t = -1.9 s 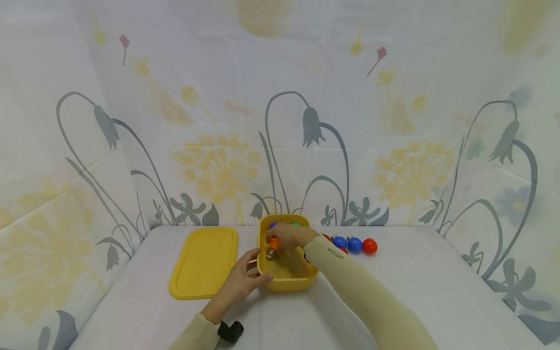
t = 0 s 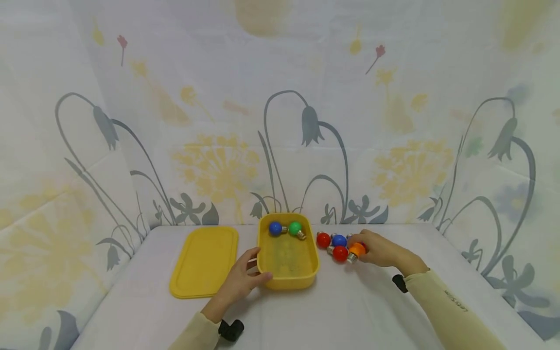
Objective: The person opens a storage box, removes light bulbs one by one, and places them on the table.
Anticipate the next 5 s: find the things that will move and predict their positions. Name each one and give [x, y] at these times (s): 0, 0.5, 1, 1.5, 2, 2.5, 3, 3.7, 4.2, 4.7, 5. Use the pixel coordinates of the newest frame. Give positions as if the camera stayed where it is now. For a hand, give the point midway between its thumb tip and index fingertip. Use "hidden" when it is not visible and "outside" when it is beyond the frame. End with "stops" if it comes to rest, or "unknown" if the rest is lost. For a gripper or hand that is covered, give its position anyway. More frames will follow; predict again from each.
right hand: [354, 253] [354, 257] [354, 256] [355, 250] [337, 241] [311, 232] [296, 229] [293, 230] [291, 237] stops

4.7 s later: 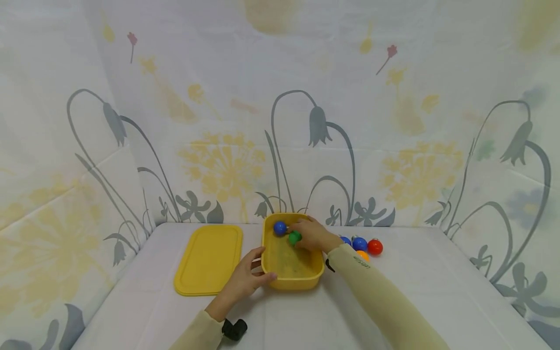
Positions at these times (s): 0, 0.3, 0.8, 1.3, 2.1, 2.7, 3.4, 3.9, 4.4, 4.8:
green light bulb: [296, 238] [295, 238] [303, 237] [322, 235] [359, 243] [377, 252] [377, 259] stops
right hand: [292, 237] [292, 238] [299, 237] [318, 236] [355, 244] [371, 250] [373, 258] [372, 258] [373, 256] [370, 250]

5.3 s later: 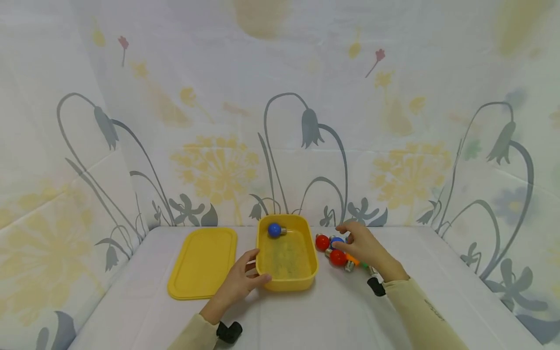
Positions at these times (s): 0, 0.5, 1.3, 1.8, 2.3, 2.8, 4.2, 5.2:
blue light bulb: [276, 230] [276, 230] [276, 230] [275, 229] [275, 230] [274, 235] [281, 228] [323, 236]
right hand: [335, 237] [306, 229] [279, 225] [273, 227] [273, 230] [272, 235] [279, 228] [320, 237]

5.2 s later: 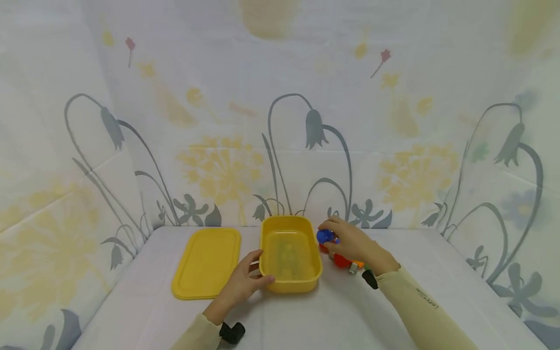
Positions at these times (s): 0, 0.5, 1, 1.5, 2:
blue light bulb: [326, 237] [363, 245] [386, 255] [391, 263] hidden
right hand: [324, 238] [360, 246] [383, 255] [388, 263] unknown

